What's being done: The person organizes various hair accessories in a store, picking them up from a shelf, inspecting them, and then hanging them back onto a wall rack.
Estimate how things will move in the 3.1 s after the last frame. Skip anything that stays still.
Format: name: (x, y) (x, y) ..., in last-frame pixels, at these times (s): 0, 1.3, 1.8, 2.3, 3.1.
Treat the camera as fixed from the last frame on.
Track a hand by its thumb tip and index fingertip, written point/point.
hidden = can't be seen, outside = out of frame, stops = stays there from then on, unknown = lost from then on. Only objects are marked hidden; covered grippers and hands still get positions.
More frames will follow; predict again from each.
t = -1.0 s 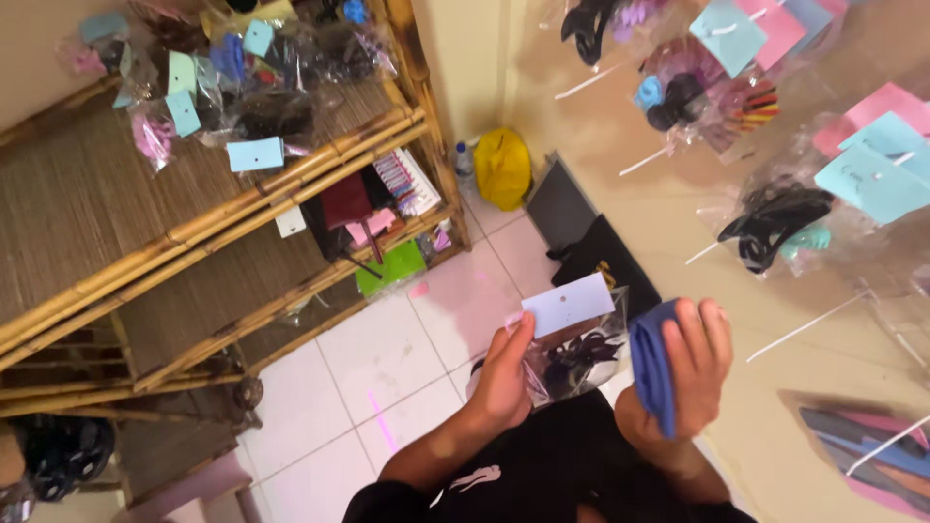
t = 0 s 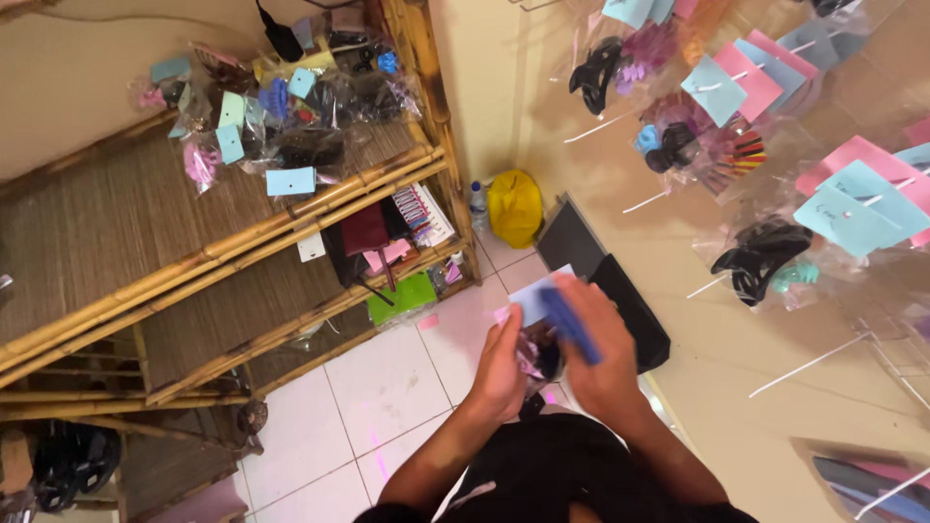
clear packet of hair accessories with light blue header card: (539, 325) (534, 311) (648, 337) (803, 461) (810, 495)
folded blue cloth: (570, 323) (549, 366) (745, 463) (745, 505) outside
left hand: (514, 308)/(545, 298) (490, 332)/(505, 280) (589, 318)/(622, 316) (775, 412)/(803, 454) (808, 456)/(796, 473)
right hand: (575, 330)/(568, 285) (559, 375)/(556, 359) (716, 454)/(739, 405) (706, 492)/(746, 467) outside

